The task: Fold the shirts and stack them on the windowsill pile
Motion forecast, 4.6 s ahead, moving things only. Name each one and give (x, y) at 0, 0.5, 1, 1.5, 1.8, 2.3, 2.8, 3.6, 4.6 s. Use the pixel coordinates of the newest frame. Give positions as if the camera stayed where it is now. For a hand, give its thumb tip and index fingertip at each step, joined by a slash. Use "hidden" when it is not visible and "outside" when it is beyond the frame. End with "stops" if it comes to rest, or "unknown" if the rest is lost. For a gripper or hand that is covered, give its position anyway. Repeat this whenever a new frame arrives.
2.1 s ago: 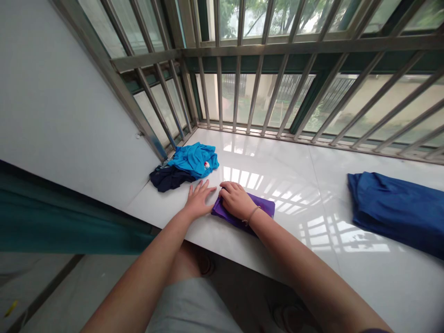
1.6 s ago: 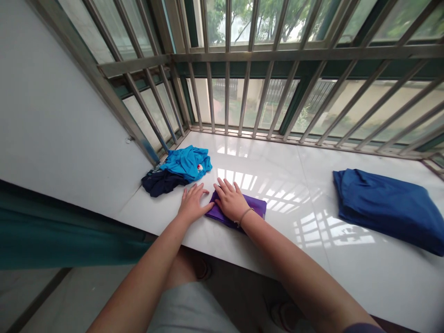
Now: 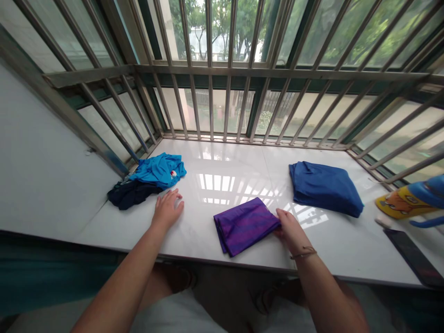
folded purple shirt: (246, 226) (256, 208) (298, 162) (326, 170) stops
bright blue PEAK T-shirt: (156, 169) (156, 169) (156, 169) (156, 169) (156, 169) (156, 169) (159, 172) (214, 227) outside
left hand: (181, 202)/(182, 199) (181, 203)/(181, 199) (180, 203)/(181, 199) (180, 203)/(182, 199) (180, 203)/(182, 199) (172, 199)/(167, 188) (176, 197)/(181, 191) (198, 274)/(202, 254) (122, 316)/(135, 286)
right hand: (273, 210)/(271, 210) (269, 192)/(271, 195) (312, 149)/(309, 154) (353, 160)/(356, 167) (329, 178)/(337, 175) (273, 242)/(275, 231) (276, 241)/(274, 234) (227, 267)/(215, 254) (306, 299)/(317, 313)

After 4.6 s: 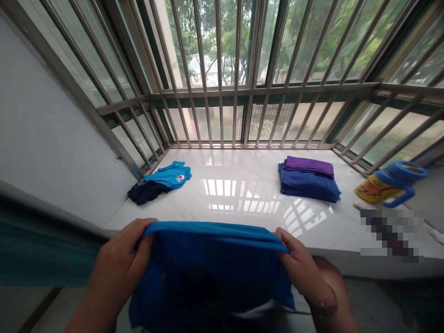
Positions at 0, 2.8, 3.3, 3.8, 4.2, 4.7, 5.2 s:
bright blue PEAK T-shirt: (214, 268) (217, 255) (207, 253) (227, 224) (229, 220) (226, 220) (221, 218)
left hand: (155, 230)/(158, 226) (166, 249)/(177, 240) unknown
right hand: (270, 243)/(279, 253) (266, 261)/(271, 263) (290, 252)/(278, 240) (285, 176)/(288, 176) (244, 197)/(243, 187) (261, 206)/(264, 196) (286, 216)/(290, 218)

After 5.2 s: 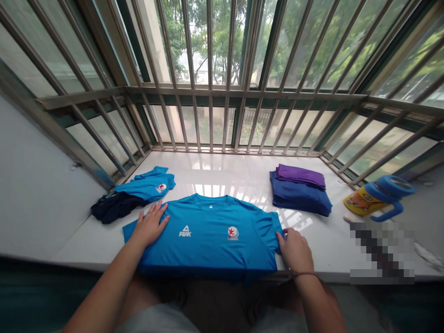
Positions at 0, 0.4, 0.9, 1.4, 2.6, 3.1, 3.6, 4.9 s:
bright blue PEAK T-shirt: (208, 237) (205, 237) (204, 236) (199, 236) (201, 234) stops
left hand: (167, 216)/(167, 205) (237, 212)/(241, 202) (249, 213)/(251, 203) (242, 211)/(250, 208) (245, 213)/(246, 214) (250, 213)/(253, 209) (250, 212)/(253, 208) (253, 219)/(258, 210)
right hand: (279, 233)/(283, 235) (281, 232)/(281, 235) (276, 228)/(283, 227) (247, 262)/(239, 259) (273, 262)/(273, 260) (257, 259)/(260, 245) (297, 229)/(294, 231) (281, 220)/(282, 224)

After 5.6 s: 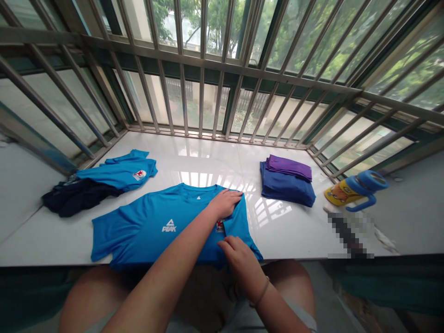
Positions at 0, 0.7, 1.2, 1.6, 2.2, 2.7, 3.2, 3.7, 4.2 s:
bright blue PEAK T-shirt: (186, 225) (184, 224) (187, 225) (186, 227) (190, 231) (189, 233) (199, 229) (190, 233) (189, 230)
left hand: (237, 203)/(244, 201) (240, 205)/(238, 207) (233, 213)/(231, 214) (222, 212)/(222, 207) (147, 230)/(150, 223) (124, 225)/(124, 227) (135, 264)/(147, 247) (129, 264)/(137, 251) (112, 263)/(123, 254)
right hand: (226, 249)/(218, 246) (251, 246)/(249, 242) (256, 247)/(250, 242) (253, 252)/(252, 245) (240, 253)/(239, 238) (224, 261)/(221, 247) (185, 257)/(183, 247) (163, 199)/(169, 199) (150, 194)/(154, 194)

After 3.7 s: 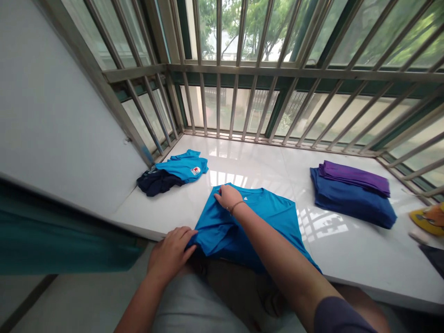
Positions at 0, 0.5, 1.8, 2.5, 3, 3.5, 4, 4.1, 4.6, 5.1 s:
bright blue PEAK T-shirt: (239, 228) (239, 226) (241, 226) (245, 225) (251, 208) (251, 224) (248, 226) (247, 227) (248, 220) (257, 226)
left hand: (192, 243)/(197, 234) (181, 238)/(187, 233) (194, 204)/(194, 206) (216, 186)/(207, 185) (223, 152)/(217, 153) (204, 216)/(201, 219) (221, 185)/(219, 183) (222, 187)/(219, 185) (223, 170)/(219, 172) (215, 207)/(212, 209)
right hand: (215, 194)/(219, 195) (204, 188)/(207, 189) (281, 205)/(278, 205) (293, 200)/(295, 203) (305, 164)/(306, 165) (316, 247)/(312, 247) (292, 202)/(293, 201) (289, 202)/(289, 201) (292, 181)/(292, 183) (316, 227)/(313, 226)

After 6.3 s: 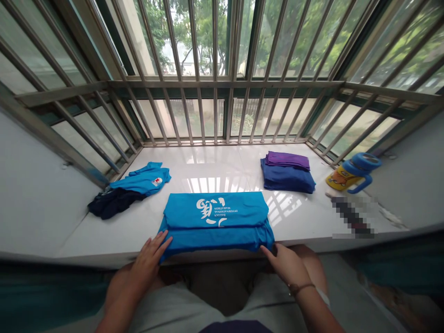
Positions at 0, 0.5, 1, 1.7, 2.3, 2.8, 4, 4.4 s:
bright blue PEAK T-shirt: (217, 223) (217, 227) (219, 227) (220, 213) stops
left hand: (153, 259)/(171, 239) (155, 259)/(171, 242) (152, 264)/(166, 256) (171, 211)/(167, 218) (172, 240)/(169, 231) (167, 245)/(170, 243) (171, 213)/(171, 212) (172, 218)/(173, 217)
right hand: (265, 243)/(272, 255) (279, 233)/(275, 242) (287, 229)/(290, 231) (272, 203)/(274, 206) (269, 220)/(273, 222) (270, 211)/(273, 219) (266, 203)/(274, 207) (266, 203)/(271, 208)

